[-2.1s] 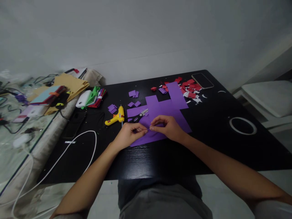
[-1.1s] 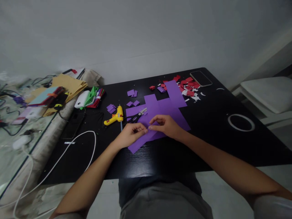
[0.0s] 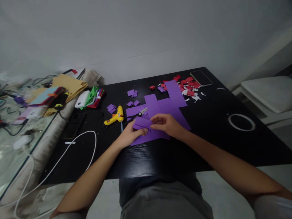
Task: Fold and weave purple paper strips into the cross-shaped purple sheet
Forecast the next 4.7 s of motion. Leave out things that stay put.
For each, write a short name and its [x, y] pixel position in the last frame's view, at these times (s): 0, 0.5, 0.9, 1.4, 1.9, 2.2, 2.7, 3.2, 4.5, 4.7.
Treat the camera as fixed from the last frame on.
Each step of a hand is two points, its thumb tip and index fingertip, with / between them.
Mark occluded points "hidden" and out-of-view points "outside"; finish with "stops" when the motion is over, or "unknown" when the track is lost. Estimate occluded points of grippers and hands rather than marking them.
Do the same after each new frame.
folded purple paper strip: [150, 128] [150, 129] [152, 130] [154, 132] [153, 133] [153, 133] [152, 131] [152, 132] [148, 130] [149, 130]
left hand: [148, 129]/[146, 127] [146, 126]/[144, 124] [142, 124]/[144, 122] [141, 124]/[145, 125] [146, 126]/[145, 121] [147, 126]/[144, 124] [148, 129]/[146, 128] [147, 128]/[145, 129] [148, 126]/[143, 125] [148, 126]/[144, 125]
right hand: [150, 127]/[150, 122] [150, 128]/[150, 124] [151, 127]/[150, 124] [149, 127]/[149, 128] [149, 128]/[149, 128] [148, 128]/[148, 130] [148, 131]/[147, 132] [148, 130]/[148, 132] [148, 127]/[149, 124] [148, 126]/[150, 124]

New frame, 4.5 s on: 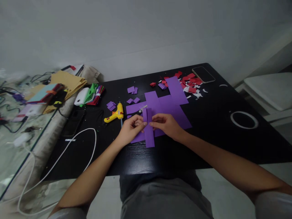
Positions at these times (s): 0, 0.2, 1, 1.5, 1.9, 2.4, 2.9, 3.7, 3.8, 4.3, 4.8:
folded purple paper strip: [149, 128] [149, 128] [148, 129] [148, 129] [148, 132] [149, 133] [150, 135] [150, 140] stops
left hand: [148, 123]/[144, 123] [148, 124]/[144, 122] [149, 124]/[144, 124] [148, 121]/[144, 126] [149, 123]/[144, 125] [147, 121]/[140, 126] [151, 127]/[147, 126] [147, 121]/[144, 128] [147, 120]/[143, 129] [151, 130]/[147, 131] [150, 129]/[145, 122]
right hand: [148, 125]/[150, 122] [148, 124]/[150, 121] [147, 126]/[150, 123] [147, 127]/[150, 123] [146, 131]/[151, 129] [145, 132]/[154, 133] [144, 133]/[152, 136] [145, 139]/[159, 135] [145, 138]/[159, 135] [146, 137]/[152, 138] [146, 137]/[159, 135]

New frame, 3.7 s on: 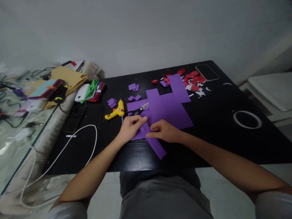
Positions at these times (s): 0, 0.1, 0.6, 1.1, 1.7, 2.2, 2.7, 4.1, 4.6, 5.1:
folded purple paper strip: [151, 137] [151, 137] [152, 137] [153, 137] [152, 140] [152, 137] [152, 134] [151, 131] [150, 129] [149, 126]
left hand: [149, 118]/[145, 126] [148, 117]/[144, 126] [152, 128]/[148, 128] [151, 127]/[147, 120] [140, 113]/[137, 112] [149, 121]/[144, 124] [147, 118]/[145, 119] [147, 121]/[147, 119] [145, 123]/[150, 123] [148, 121]/[147, 121]
right hand: [146, 136]/[160, 133] [146, 136]/[160, 133] [146, 135]/[153, 136] [147, 135]/[160, 133] [147, 139]/[160, 136] [146, 133]/[159, 133] [147, 124]/[151, 131] [152, 121]/[152, 118] stops

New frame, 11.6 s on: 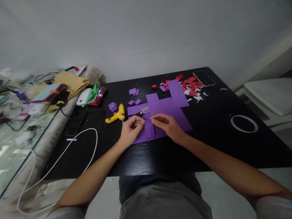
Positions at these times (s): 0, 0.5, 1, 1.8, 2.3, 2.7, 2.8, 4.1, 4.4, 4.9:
folded purple paper strip: [150, 129] [150, 120] [151, 117] [153, 123] [152, 122] [153, 125] [153, 126] [156, 134] [155, 133] [152, 136]
left hand: [145, 121]/[144, 124] [144, 120]/[144, 118] [145, 123]/[145, 121] [146, 122]/[142, 116] [145, 122]/[144, 116] [149, 127]/[149, 121] [150, 127]/[149, 121] [146, 131]/[153, 130] [145, 126]/[147, 119] [145, 127]/[149, 123]
right hand: [151, 121]/[150, 120] [155, 115]/[153, 114] [152, 121]/[155, 109] [152, 126]/[148, 120] [153, 124]/[149, 119] [154, 124]/[151, 123] [154, 125]/[151, 124] [151, 126]/[152, 124] [151, 125]/[153, 122] [151, 130]/[150, 121]

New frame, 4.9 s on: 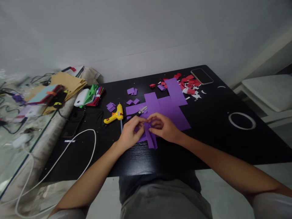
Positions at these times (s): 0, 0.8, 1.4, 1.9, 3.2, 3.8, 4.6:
left hand: [143, 126]/[147, 122] [144, 126]/[145, 124] [143, 126]/[146, 124] [144, 125]/[145, 123] [144, 134]/[151, 132] [144, 134]/[148, 130] [147, 132]/[147, 130]
right hand: [149, 130]/[149, 121] [149, 137]/[146, 120] [149, 129]/[147, 122] [150, 127]/[148, 124] [150, 132]/[148, 127] [150, 131]/[148, 127] [152, 127]/[149, 127]

